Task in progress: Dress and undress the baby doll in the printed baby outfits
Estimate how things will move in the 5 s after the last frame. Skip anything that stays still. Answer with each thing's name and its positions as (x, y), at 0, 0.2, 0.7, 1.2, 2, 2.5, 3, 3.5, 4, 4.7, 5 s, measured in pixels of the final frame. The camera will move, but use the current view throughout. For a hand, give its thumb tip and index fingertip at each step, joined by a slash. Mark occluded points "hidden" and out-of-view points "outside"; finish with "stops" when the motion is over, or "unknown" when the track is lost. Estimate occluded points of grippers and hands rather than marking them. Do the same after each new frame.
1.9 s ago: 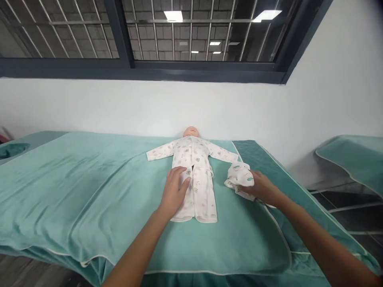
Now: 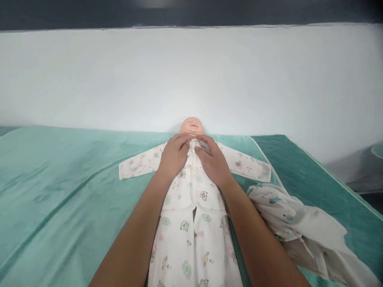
left hand: (187, 143)/(196, 140) (187, 146)/(194, 144) (188, 152)/(197, 150) (193, 152)/(194, 151) (189, 155)/(195, 162) (194, 173)/(198, 174) (195, 172)/(193, 176) (191, 170)/(191, 176) (191, 171)/(191, 177) (198, 177)/(201, 170) (194, 175)/(191, 171)
right hand: (198, 148)/(196, 138) (202, 147)/(199, 141) (208, 151)/(196, 152) (207, 152)/(194, 153) (212, 151)/(206, 151) (210, 169)/(202, 174) (205, 174)/(199, 176) (200, 174)/(197, 178) (198, 175)/(196, 179) (194, 174)/(202, 176) (201, 172)/(204, 173)

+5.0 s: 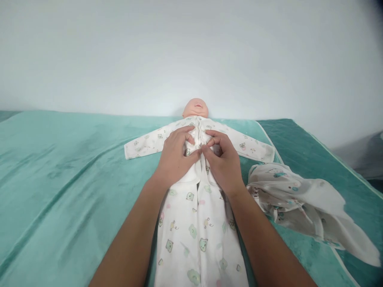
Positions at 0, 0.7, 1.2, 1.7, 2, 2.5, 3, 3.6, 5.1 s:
printed baby jacket: (198, 154) (193, 157) (191, 159) (188, 160) (191, 161) (183, 160) (163, 152) (159, 160) (160, 159)
left hand: (198, 152)/(194, 147) (193, 144)/(189, 140) (186, 144)/(185, 143) (180, 144)/(188, 133) (187, 144)/(192, 143) (176, 143)/(177, 137) (147, 144)/(150, 137) (153, 135)/(156, 130) (155, 136)/(156, 133)
right hand: (204, 148)/(208, 149) (211, 142)/(217, 138) (218, 142)/(221, 138) (223, 144)/(226, 138) (223, 139)/(220, 137) (220, 140)/(222, 137) (225, 140)/(226, 135) (226, 138)/(226, 129) (163, 139)/(162, 134)

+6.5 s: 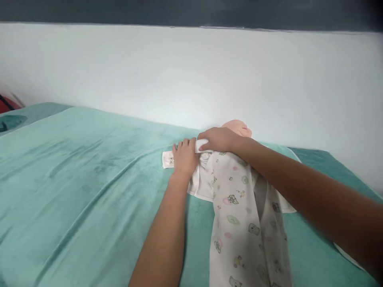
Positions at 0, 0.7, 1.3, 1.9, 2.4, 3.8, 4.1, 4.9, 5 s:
printed baby jacket: (203, 172) (196, 170) (269, 179) (265, 180) (256, 175) (292, 195) stops
printed baby pants: (248, 223) (248, 223) (248, 223) (248, 223) (248, 223) (241, 233) (245, 248) (241, 250) (240, 253)
left hand: (195, 153)/(196, 141) (186, 152)/(188, 143) (269, 159)/(268, 160) (258, 164)/(264, 163) (249, 146)/(252, 147) (229, 158)/(218, 148) (228, 161)/(220, 160) (212, 180)/(209, 182) (212, 187)/(209, 190)
right hand: (200, 148)/(198, 143) (263, 158)/(257, 149) (275, 156)/(270, 155) (276, 153)/(267, 158) (287, 155)/(276, 154) (245, 158)/(244, 151) (242, 164)/(247, 163) (258, 207)/(256, 200) (255, 211)/(255, 200)

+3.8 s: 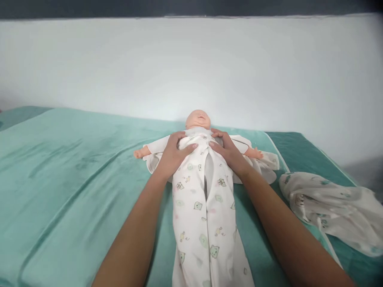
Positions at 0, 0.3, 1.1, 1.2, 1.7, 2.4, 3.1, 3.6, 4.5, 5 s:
printed baby pants: (206, 209) (208, 221) (208, 225) (207, 227) (208, 236) (204, 210) (202, 214) (203, 219) (203, 224) (203, 223)
left hand: (196, 145)/(188, 137) (196, 148)/(189, 148) (181, 166)/(180, 168) (180, 173)/(179, 175) (181, 197)/(176, 206) (192, 177)/(182, 156) (189, 174)/(179, 161) (182, 206)/(183, 209) (211, 253)/(191, 202) (203, 246)/(187, 199)
right hand: (210, 144)/(212, 138) (206, 149)/(213, 149) (221, 186)/(223, 181) (219, 189)/(223, 181) (227, 182)/(230, 186) (224, 166)/(221, 168) (214, 190)/(227, 196) (211, 192)/(217, 187) (213, 232)/(217, 233) (206, 262)/(210, 230)

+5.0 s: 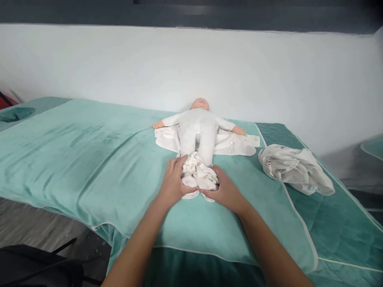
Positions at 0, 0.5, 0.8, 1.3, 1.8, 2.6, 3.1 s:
printed baby pants: (198, 175) (200, 182) (199, 196) (201, 257) hidden hidden hidden
left hand: (198, 187)/(187, 156) (189, 191)/(187, 170) (187, 208)/(189, 185) unknown
right hand: (199, 188)/(203, 175) (210, 191)/(214, 184) (214, 207)/(216, 202) unknown

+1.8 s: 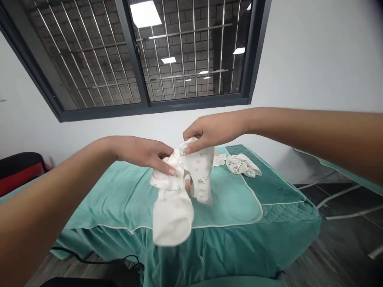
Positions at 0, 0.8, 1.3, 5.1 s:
printed baby pants: (183, 185) (184, 196) (183, 189) (174, 184)
right hand: (182, 142)/(194, 143) (168, 107)/(174, 129) (183, 141)/(192, 140) (168, 150)/(173, 155)

